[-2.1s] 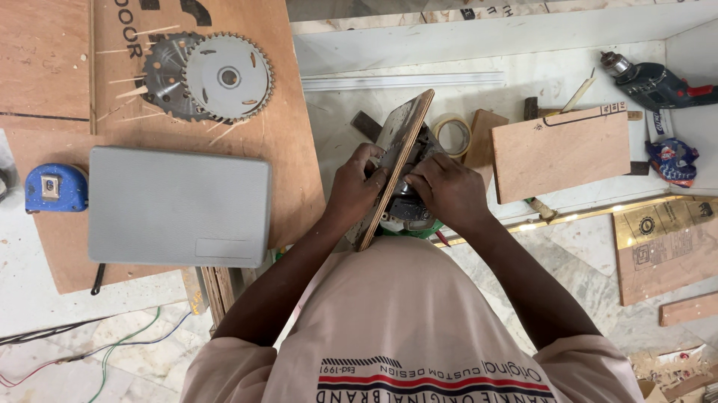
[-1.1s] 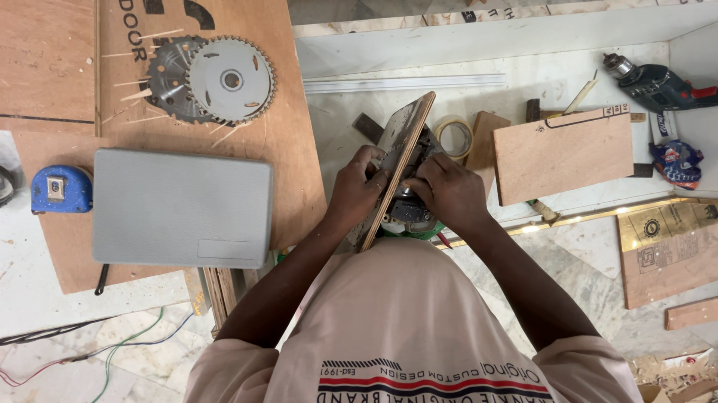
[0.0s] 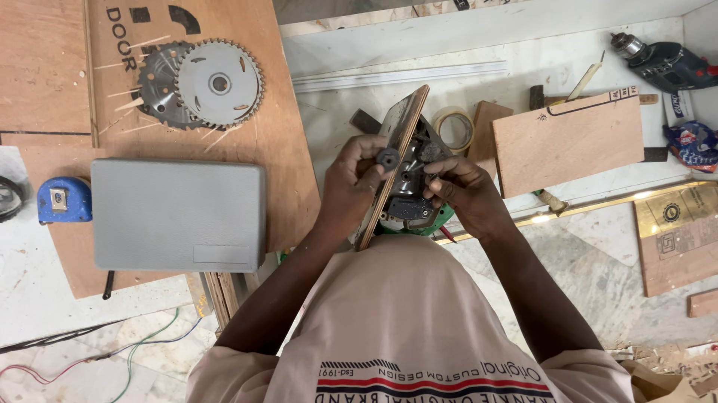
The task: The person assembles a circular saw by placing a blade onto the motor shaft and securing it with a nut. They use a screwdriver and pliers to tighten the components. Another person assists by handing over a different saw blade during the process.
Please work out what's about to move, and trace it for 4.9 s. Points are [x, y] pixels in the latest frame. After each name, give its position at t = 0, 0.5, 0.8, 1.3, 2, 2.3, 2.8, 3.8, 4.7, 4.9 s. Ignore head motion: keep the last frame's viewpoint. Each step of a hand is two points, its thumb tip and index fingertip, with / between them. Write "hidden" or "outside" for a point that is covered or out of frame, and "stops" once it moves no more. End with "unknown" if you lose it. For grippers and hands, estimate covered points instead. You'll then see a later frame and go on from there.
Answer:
small dark round flange washer: [388, 159] [404, 171] [413, 171] [415, 176] [409, 179] [406, 178] [408, 176] hidden hidden hidden
left hand: [380, 167]/[384, 144] [395, 170]/[400, 150] [404, 174]/[411, 154] [407, 177]/[411, 158] [384, 168]/[375, 142] [388, 171]/[378, 141] [399, 179]/[386, 140] [400, 191]/[409, 166] [401, 191]/[413, 166] [401, 189]/[414, 163]
right hand: [433, 184]/[432, 174] [433, 185]/[434, 182] [432, 180]/[435, 177] [415, 195]/[419, 169] [408, 191]/[409, 168] [408, 192]/[407, 167] [407, 189]/[410, 167] [420, 186]/[422, 174] [421, 189]/[421, 179] [426, 187]/[424, 173]

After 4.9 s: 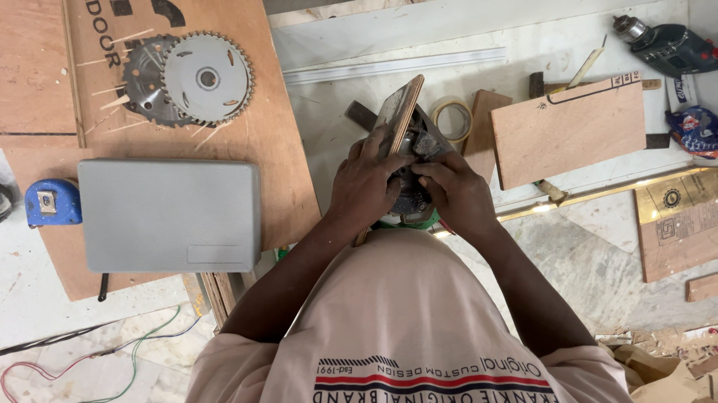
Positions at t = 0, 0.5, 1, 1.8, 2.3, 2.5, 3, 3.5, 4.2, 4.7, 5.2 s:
left hand: [396, 185]/[409, 158] [398, 184]/[400, 160] [396, 185]/[392, 132] [397, 183]/[386, 130] stops
right hand: [421, 182]/[419, 168] [424, 176]/[426, 163] [412, 176]/[408, 167] [405, 177]/[399, 169] [406, 177]/[408, 169] [411, 177]/[403, 167] [406, 176]/[406, 167] [405, 174]/[412, 167] [402, 175]/[410, 169] stops

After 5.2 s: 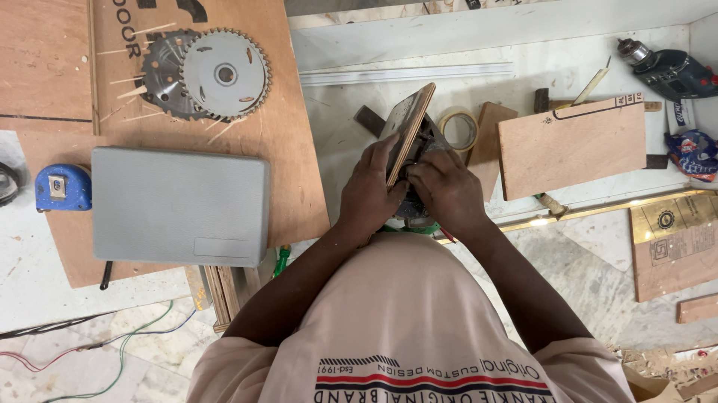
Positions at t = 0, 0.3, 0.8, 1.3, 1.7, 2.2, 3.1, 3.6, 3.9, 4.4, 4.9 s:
green circular saw with plywood base: [407, 168] [408, 167] [407, 167] [407, 166] [408, 161] [377, 168] [415, 173] [427, 176] [415, 174] [421, 180] [416, 191]
red-handled pincer pliers: [448, 235] [448, 235] [448, 235] [448, 235] [448, 235] [448, 235] [452, 222] [504, 233] [476, 229] [495, 154] [467, 153]
small dark round flange washer: hidden hidden hidden hidden hidden hidden [409, 163] [422, 174] [413, 175] [419, 186] [429, 208]
left hand: [405, 185]/[393, 133] [406, 185]/[393, 134] [407, 185]/[393, 134] [406, 184]/[389, 133] [405, 181]/[388, 134] [378, 179]/[362, 139] [404, 174]/[395, 126] [414, 184]/[410, 134] [401, 188]/[394, 134] [409, 205]/[388, 153] [424, 225]/[390, 189]
right hand: [411, 180]/[413, 172] [412, 176]/[419, 171] [412, 177]/[420, 172] [408, 174]/[416, 171] [411, 173]/[418, 172] [398, 181]/[393, 175] [449, 239]/[455, 233] [511, 272]/[500, 260] [504, 253]/[479, 235] [473, 195]/[479, 188] [454, 192]/[461, 184]

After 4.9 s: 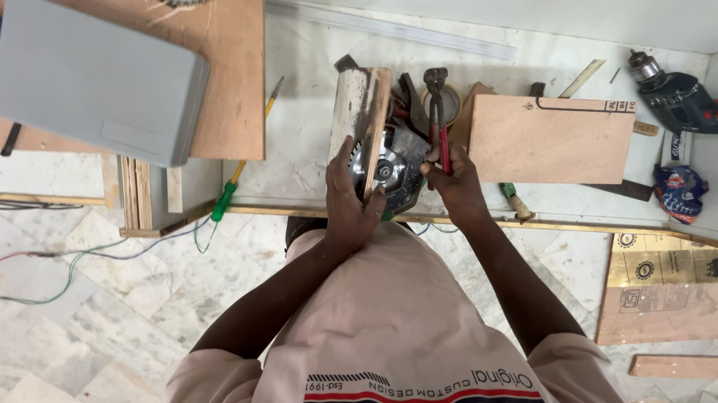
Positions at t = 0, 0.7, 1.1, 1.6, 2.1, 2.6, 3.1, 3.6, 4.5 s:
green circular saw with plywood base: [379, 154] [387, 160] [373, 157] [371, 147] [372, 142] [370, 141] [375, 136] [379, 139] [384, 144]
red-handled pincer pliers: [439, 123] [455, 154] [446, 149] [441, 140] [440, 135] [448, 124] [457, 125] [464, 127] [463, 136]
green-handled screwdriver with yellow shaft: [241, 166] [241, 166] [241, 166] [241, 166] [277, 161] [380, 239] [469, 266] outside [674, 125]
left hand: [377, 189]/[346, 141] [351, 181]/[340, 144] [349, 91]/[354, 99] [316, 111]/[305, 90] [281, 153]/[280, 140] [288, 144]/[310, 141] [345, 216]/[368, 194] [396, 146]/[402, 137] [406, 132]/[421, 128]
right hand: [423, 168]/[432, 161] [427, 193]/[437, 191] [413, 188]/[423, 180] [409, 178]/[422, 173] [409, 171]/[423, 167] stops

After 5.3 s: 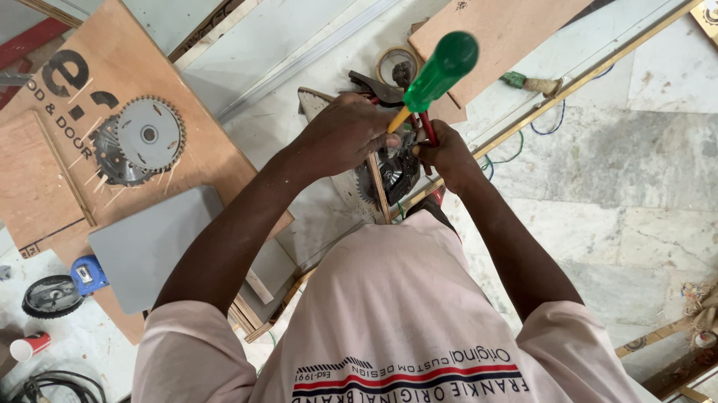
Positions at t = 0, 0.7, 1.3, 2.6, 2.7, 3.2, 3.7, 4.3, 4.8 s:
green circular saw with plywood base: [376, 166] [380, 163] [373, 162] [356, 162] [356, 161] [355, 161] [358, 162] [357, 159] [353, 157]
red-handled pincer pliers: [422, 121] [424, 116] [439, 208] [438, 212] [438, 212] [433, 215] [442, 220] [447, 222] [433, 215]
green-handled screwdriver with yellow shaft: [411, 109] [427, 111] [416, 126] [442, 167] [445, 168] [452, 164] [434, 158] [435, 167] [449, 180]
left hand: [397, 144]/[403, 129] [410, 146]/[408, 123] [400, 148]/[398, 127] [399, 172]/[403, 150] [399, 173]/[403, 150] [401, 172]/[404, 150] [400, 172]/[396, 153] [398, 171]/[393, 154] [392, 174]/[398, 154]
right hand: [413, 151]/[420, 140] [416, 149]/[423, 143] [456, 226]/[450, 226] [455, 204]/[432, 218] [454, 207]/[436, 219] [438, 233]/[443, 237] [461, 238]/[431, 224] [472, 242]/[443, 235] [475, 186]/[441, 210]

